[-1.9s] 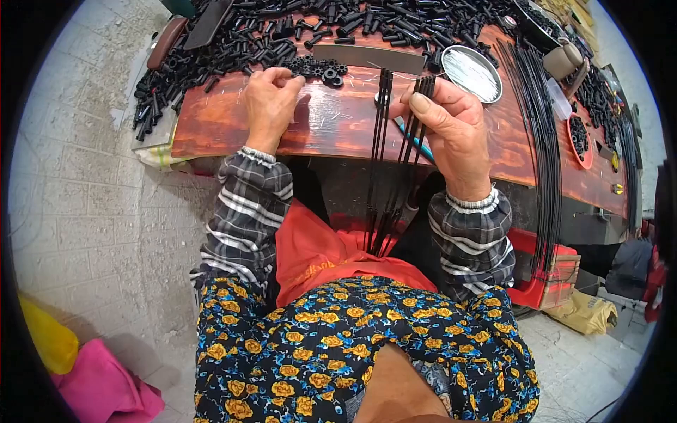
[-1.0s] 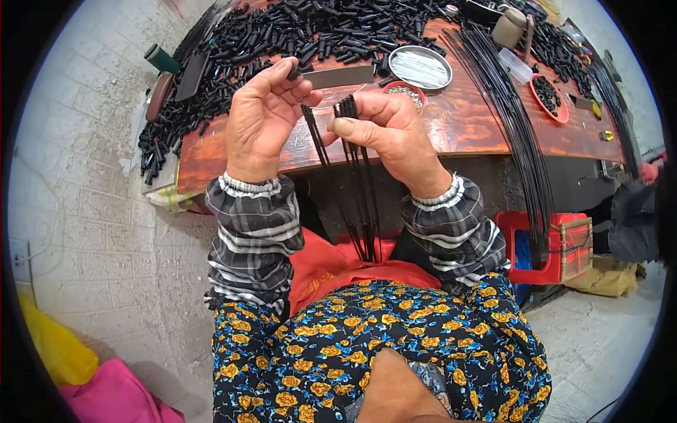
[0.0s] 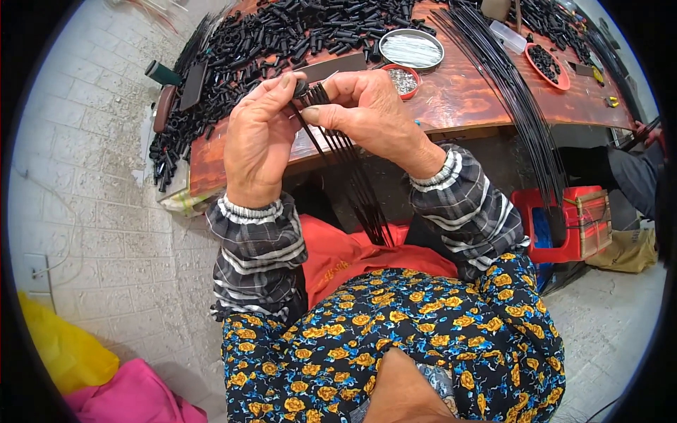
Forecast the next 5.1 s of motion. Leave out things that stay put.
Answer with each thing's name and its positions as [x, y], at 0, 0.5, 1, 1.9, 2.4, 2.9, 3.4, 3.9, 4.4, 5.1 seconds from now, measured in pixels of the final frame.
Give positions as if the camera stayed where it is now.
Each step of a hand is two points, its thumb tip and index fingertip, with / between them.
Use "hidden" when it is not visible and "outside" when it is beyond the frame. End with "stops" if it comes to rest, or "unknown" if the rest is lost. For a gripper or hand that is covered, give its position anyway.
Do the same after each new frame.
bundle of black umbrella ribs: [345, 167] [344, 168] [346, 167] [345, 177] [343, 193] [357, 166] [364, 162] [367, 164] [349, 155] [350, 182]
black plastic notched ring cap: [300, 87] [296, 94] [299, 91] [296, 106] [297, 132] [335, 76] [348, 73] [353, 79] [315, 64] [327, 131]
left hand: [280, 78]/[295, 73] [296, 104]/[299, 82] [294, 100]/[302, 77] [281, 121]/[309, 87] [280, 163]/[323, 122] [299, 100]/[301, 85] [335, 92]/[336, 88] [346, 100]/[338, 108] [321, 73]/[340, 57] [302, 138]/[348, 146]
right hand: [307, 113]/[320, 117] [305, 119]/[326, 120] [314, 110]/[324, 124] [309, 126]/[339, 136] [308, 159]/[334, 169] [336, 104]/[331, 101] [350, 101]/[344, 101] [358, 112]/[347, 111] [346, 168]/[332, 152] [357, 188]/[356, 175]

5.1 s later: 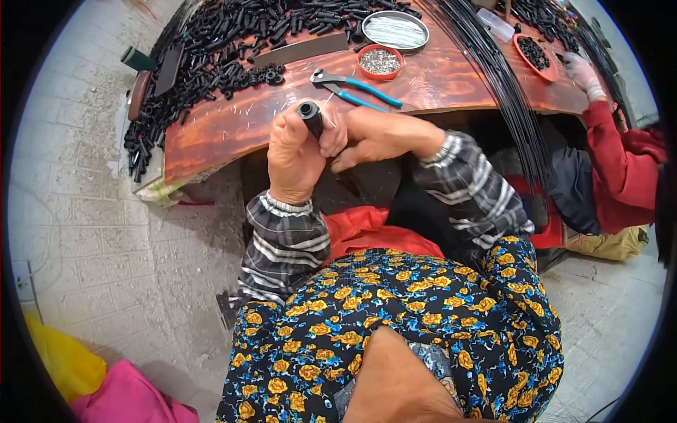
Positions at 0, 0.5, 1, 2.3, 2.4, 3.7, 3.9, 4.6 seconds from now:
bundle of black umbrella ribs: [332, 164] [329, 172] [271, 182] [307, 196] [308, 198] hidden hidden [312, 192]
black plastic notched ring cap: [308, 110] [312, 118] [244, 150] [289, 160] [292, 162] [310, 163] [303, 151] [285, 137]
teal-handled pliers: [349, 89] [349, 89] [343, 94] [340, 137] [346, 140] [376, 171] [364, 151] [339, 135]
left hand: [282, 117]/[330, 126] [287, 123]/[326, 134] [228, 159]/[261, 150] [273, 162]/[303, 128] [286, 165]/[307, 129] [340, 186]/[336, 145] [325, 167]/[328, 136] [243, 113]/[315, 120]
right hand: [338, 171]/[336, 158] [338, 119]/[340, 105] [364, 126]/[353, 104] [369, 142]/[350, 123] [376, 162]/[354, 139] [400, 183]/[384, 168] [397, 181]/[380, 153] [367, 147]/[351, 109]

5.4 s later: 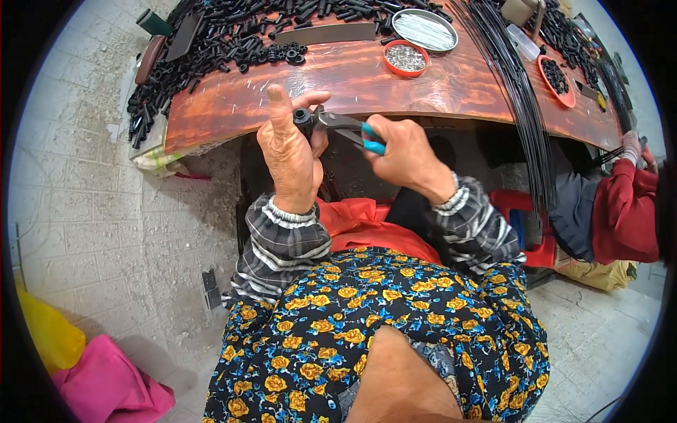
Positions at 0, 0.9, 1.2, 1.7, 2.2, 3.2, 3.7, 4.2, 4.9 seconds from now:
bundle of black umbrella ribs: [326, 178] [340, 143] [332, 121] [375, 154] [388, 161] [392, 157] [397, 158] [392, 151] [398, 158]
black plastic notched ring cap: [303, 116] [334, 96] [303, 65] [366, 95] [376, 103] [377, 99] [382, 103] [361, 98] [377, 102]
teal-handled pliers: [354, 130] [391, 42] [420, 21] [447, 65] [454, 82] [453, 87] [452, 88] [460, 81] [456, 80]
left hand: [263, 89]/[326, 101] [317, 96]/[346, 101] [276, 70]/[320, 70] [348, 87]/[376, 81] [361, 96]/[383, 84] [368, 91]/[387, 83] [368, 91]/[393, 86] [393, 111]/[385, 80] [347, 79]/[389, 76]
right hand: [367, 143]/[378, 134] [408, 55]/[413, 52] [414, 54]/[413, 47] [414, 81]/[409, 63] [399, 97]/[406, 80] [407, 104]/[410, 90] [414, 100]/[410, 82] [409, 116]/[410, 92] [409, 101]/[406, 89]

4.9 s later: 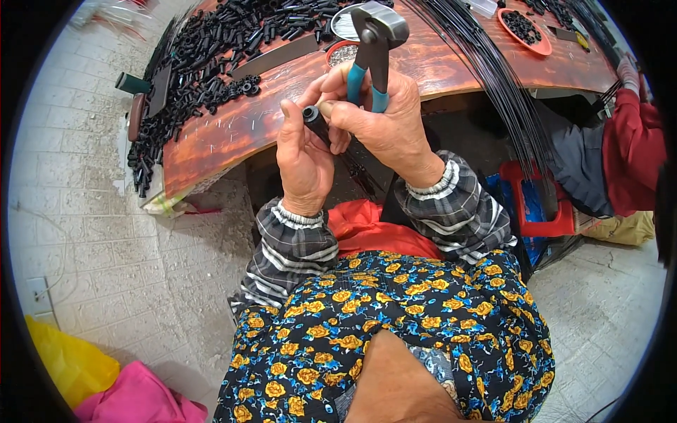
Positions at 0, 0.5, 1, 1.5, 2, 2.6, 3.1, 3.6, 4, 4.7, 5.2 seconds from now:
bundle of black umbrella ribs: [347, 162] [347, 164] [350, 166] [321, 173] [301, 185] [293, 194] [289, 196] [293, 195] [291, 199] [295, 198] [293, 205]
black plastic notched ring cap: [311, 114] [309, 114] [315, 114] [276, 131] [266, 139] [268, 150] [257, 155] [258, 149] [262, 154] [260, 152] [264, 158]
teal-handled pliers: [371, 66] [388, 67] [380, 84] [358, 94] [318, 127] [313, 134] [305, 140] [303, 137] [318, 137] [309, 137] [310, 144]
left hand: [271, 104]/[321, 83] [273, 103]/[330, 86] [278, 102]/[334, 87] [247, 111]/[306, 91] [239, 119]/[296, 106] [238, 130]/[297, 118] [227, 138]/[289, 123] [227, 134]/[286, 119] [228, 136]/[293, 123] [231, 134]/[293, 125] [235, 139]/[299, 131]
right hand: [327, 106]/[321, 95] [331, 107]/[332, 99] [337, 111]/[336, 106] [353, 126]/[358, 111] [361, 121]/[331, 99] [357, 121]/[332, 98] [330, 128]/[342, 115] [337, 131]/[335, 112] [350, 135]/[354, 117] [343, 131]/[335, 108] [340, 135]/[354, 120]

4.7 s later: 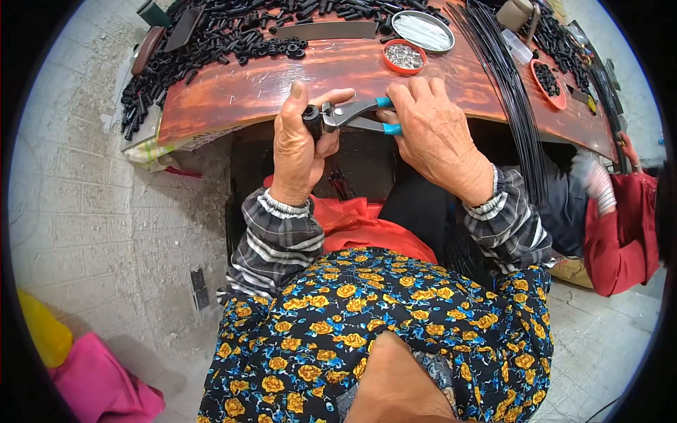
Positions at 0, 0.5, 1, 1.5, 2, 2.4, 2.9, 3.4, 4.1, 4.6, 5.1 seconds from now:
bundle of black umbrella ribs: [334, 171] [332, 178] [323, 173] [323, 167] [320, 164] [304, 151] [153, 172] [169, 233] [245, 254] hidden hidden
black plastic notched ring cap: [311, 113] [314, 120] [298, 116] [295, 111] [282, 109] [262, 101] [25, 179] hidden hidden hidden hidden
teal-handled pliers: [365, 115] [367, 122] [353, 123] [349, 114] [334, 110] [348, 87] [368, 78] stops
left hand: [291, 83]/[350, 99] [296, 89]/[355, 106] [272, 86]/[338, 99] [272, 82]/[339, 104] [258, 82]/[326, 94] [221, 88]/[284, 68] unknown
right hand: [396, 120]/[400, 97] [396, 124]/[416, 114] [381, 132]/[393, 117] [379, 120]/[396, 109] [362, 113]/[382, 105] [363, 99]/[379, 88] [449, 186]/[440, 184] [418, 323]/[430, 309] [428, 129]/[429, 128] [505, 93]/[506, 98] [516, 107]/[513, 105]

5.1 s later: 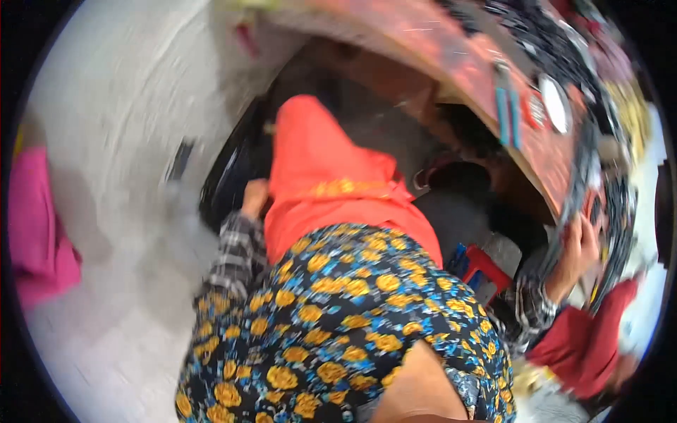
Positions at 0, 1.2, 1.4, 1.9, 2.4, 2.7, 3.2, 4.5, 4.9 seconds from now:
teal-handled pliers: [507, 106] [507, 106] [507, 106] [508, 106] [507, 99] [510, 94] [515, 88] [549, 102] [549, 102]
bunch of long thin black rods: hidden hidden [562, 199] [567, 211] [570, 205] [568, 202] [614, 197] [556, 28] [590, 41]
left hand: [265, 188]/[264, 195] [453, 125]/[461, 108] [510, 144]/[527, 119] [481, 118]/[495, 112] [488, 108]/[495, 105] [496, 113]/[499, 110] [499, 112]/[505, 109] [581, 32]/[582, 23] [596, 67]/[594, 59]
right hand: [578, 209]/[574, 206] [540, 206]/[561, 192] [549, 203]/[556, 198] [566, 213]/[562, 220] [571, 200]/[564, 209] [567, 195]/[560, 199] [650, 173]/[643, 169] [537, 148]/[530, 134] [573, 128]/[543, 104]

